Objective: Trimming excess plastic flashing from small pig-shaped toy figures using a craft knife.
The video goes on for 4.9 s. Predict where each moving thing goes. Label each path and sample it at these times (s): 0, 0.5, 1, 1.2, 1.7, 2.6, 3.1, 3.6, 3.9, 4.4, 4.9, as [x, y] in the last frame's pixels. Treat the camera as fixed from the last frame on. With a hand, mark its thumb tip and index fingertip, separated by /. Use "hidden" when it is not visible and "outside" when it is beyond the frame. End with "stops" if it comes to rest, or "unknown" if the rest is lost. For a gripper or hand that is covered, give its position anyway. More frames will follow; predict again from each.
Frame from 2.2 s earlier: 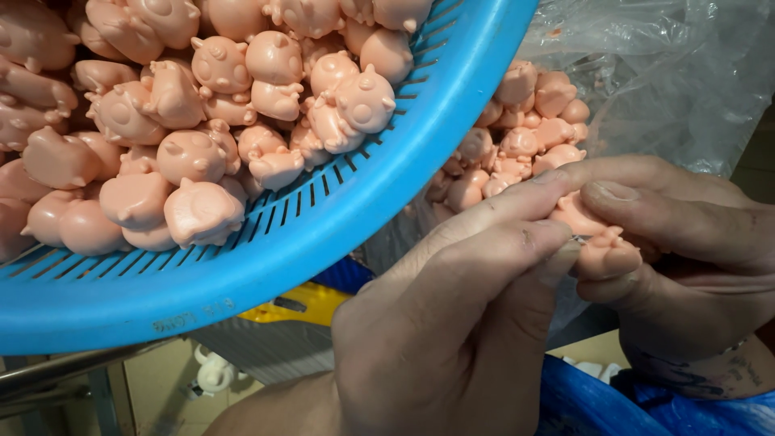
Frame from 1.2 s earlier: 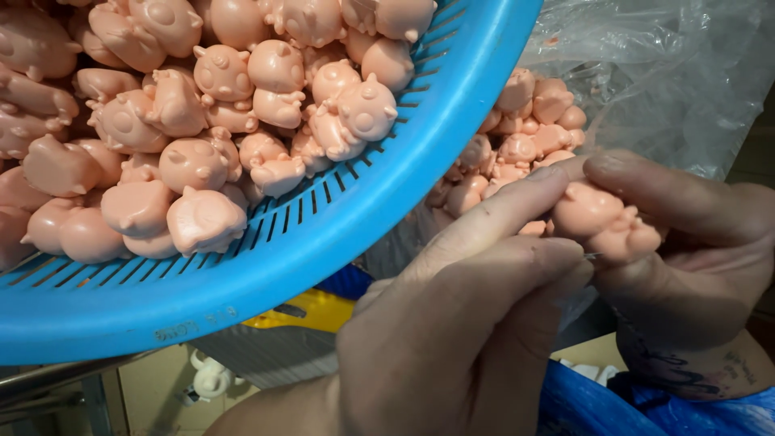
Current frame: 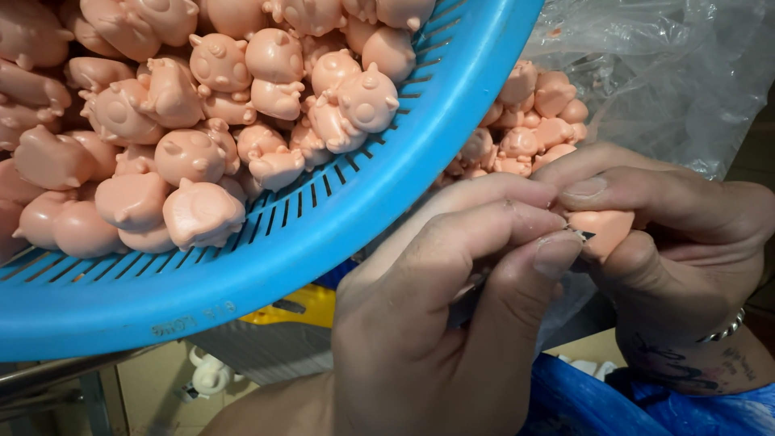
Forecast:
pink pig toy figure: [598, 230] [598, 230] [592, 229] [594, 228] [581, 217] [625, 206] [637, 214] [633, 217] [632, 219] [631, 219] [642, 226]
metal craft knife: [576, 235] [583, 241] [586, 257] [581, 258] [566, 243] [554, 280] [571, 285] [570, 285] [572, 287] [573, 287] [572, 297]
left hand: [569, 249]/[553, 224] [571, 257]/[554, 229] [573, 271]/[565, 245] [569, 271]/[558, 247] [554, 258]/[534, 234] [626, 259]/[618, 241] [633, 273]/[638, 272] [634, 274]/[632, 277] [632, 273]/[634, 274] [644, 273]/[637, 268] [638, 289]/[647, 286]
right hand: [617, 256]/[574, 203] [620, 260]/[574, 203] [617, 258]/[572, 202] [620, 251]/[576, 197] [603, 249]/[580, 157] [648, 264]/[656, 171] [643, 279]/[684, 184] [640, 278]/[673, 196] [642, 277]/[678, 198] [639, 286]/[668, 199] [647, 278]/[691, 205]

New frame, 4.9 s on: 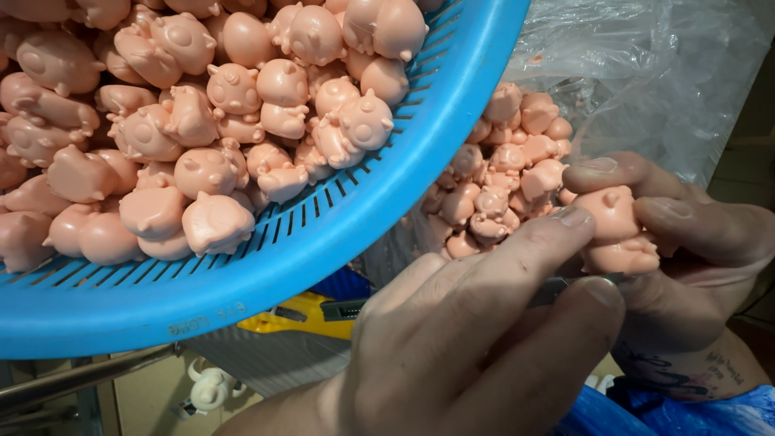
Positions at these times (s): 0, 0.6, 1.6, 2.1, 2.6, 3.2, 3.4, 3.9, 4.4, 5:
pink pig toy figure: [615, 230] [614, 235] [613, 237] [609, 240] [600, 243] [590, 245] [586, 244] [580, 247] [585, 237] [575, 245]
metal craft knife: [547, 291] [544, 292] [544, 292] [540, 291] [493, 290] [486, 291] [467, 296] hidden hidden hidden
left hand: [604, 282]/[609, 278] [603, 289]/[606, 282] [600, 283]/[603, 283] [602, 284]/[606, 282] [588, 287]/[584, 278] [583, 285]/[577, 273] [577, 274]/[567, 276] [561, 270]/[562, 271] [571, 278]/[561, 277] [565, 265]/[553, 269]
right hand: [623, 278]/[655, 209] [622, 280]/[655, 217] [621, 279]/[656, 215] [618, 287]/[651, 229] [614, 290]/[640, 234] [600, 285]/[624, 234] [596, 282]/[618, 236] [588, 282]/[606, 233] [593, 270]/[611, 219] [582, 286]/[598, 236]

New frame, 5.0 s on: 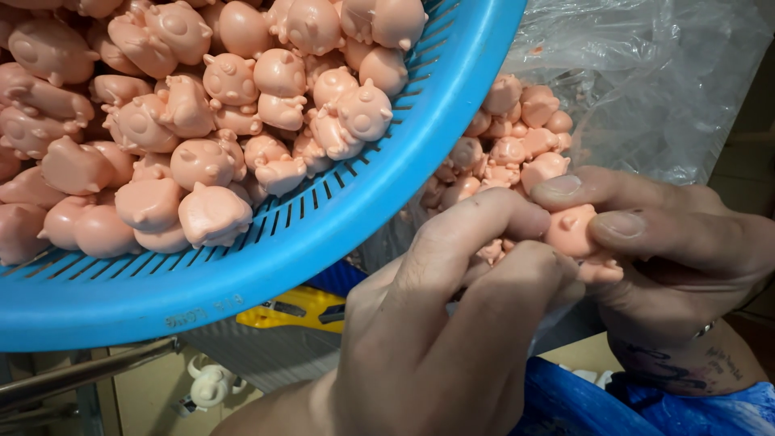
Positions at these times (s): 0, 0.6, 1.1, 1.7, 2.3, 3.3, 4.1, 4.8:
pink pig toy figure: [581, 241] [603, 233] [603, 233] [600, 237] [606, 236] [603, 241] [601, 238] [594, 237]
metal craft knife: hidden [500, 292] [513, 291] [522, 284] [523, 291] [516, 284] [511, 289] [511, 281]
left hand: [574, 261]/[562, 266] [599, 295]/[598, 284] [602, 279]/[598, 276] [622, 257]/[613, 259] [604, 266]/[620, 276] [617, 276]/[611, 272] [619, 290]/[608, 280] [608, 262]/[606, 262]
right hand: [588, 283]/[605, 231] [614, 271]/[639, 215] [616, 277]/[630, 215] [612, 283]/[628, 216] [616, 281]/[638, 218] [611, 284]/[637, 226] [607, 287]/[636, 228] [601, 283]/[625, 220]

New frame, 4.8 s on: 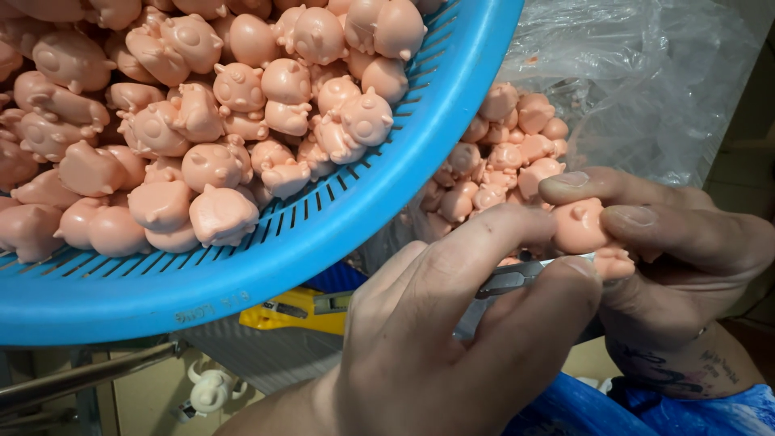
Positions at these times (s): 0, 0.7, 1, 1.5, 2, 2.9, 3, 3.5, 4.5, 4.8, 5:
pink pig toy figure: [590, 237] [600, 238] [600, 238] [598, 232] [593, 227] [600, 231] [600, 221] [591, 224] [586, 224] stops
metal craft knife: [509, 277] [527, 271] [510, 277] [512, 267] [555, 236] [573, 244] [580, 244] [572, 240] [568, 242] [570, 245] [571, 248]
left hand: [600, 259]/[597, 258] [565, 276]/[554, 221] [558, 267]/[551, 185] [562, 272]/[512, 214] [538, 263]/[541, 227] [539, 267]/[549, 248] [545, 268]/[551, 255] [539, 260]/[540, 251] [538, 258]/[541, 254] [541, 258]/[542, 258] [547, 261]/[546, 261]
right hand: [597, 283]/[619, 221] [608, 291]/[614, 202] [602, 286]/[617, 198] [614, 265]/[621, 192] [614, 285]/[625, 199] [608, 256]/[636, 187] [605, 257]/[633, 185] [587, 261]/[636, 195] [581, 261]/[625, 197] [578, 264]/[616, 200] [577, 263]/[617, 202]

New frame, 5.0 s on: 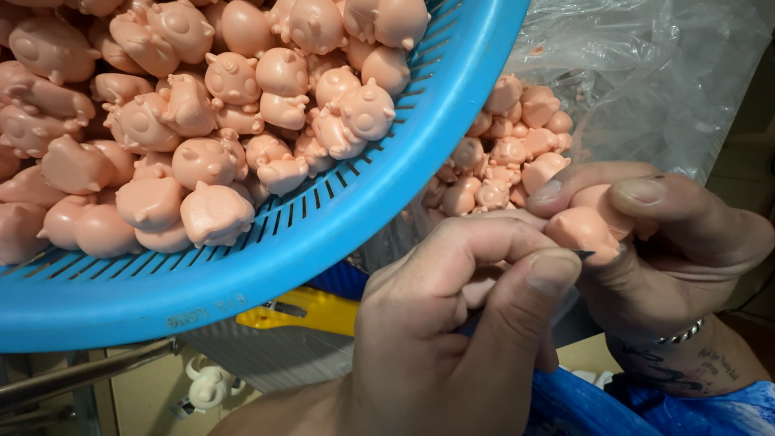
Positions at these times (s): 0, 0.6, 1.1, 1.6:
pink pig toy figure: [590, 226] [596, 223] [579, 232] [564, 280]
metal craft knife: [581, 254] [596, 263] [556, 237] [556, 238]
left hand: [555, 269]/[553, 268] [558, 274]/[559, 271] [522, 258]/[524, 239] [532, 262]/[524, 239]
right hand: [583, 265]/[626, 203] [593, 242]/[619, 188] [598, 297]/[605, 254] [557, 316]/[572, 265]

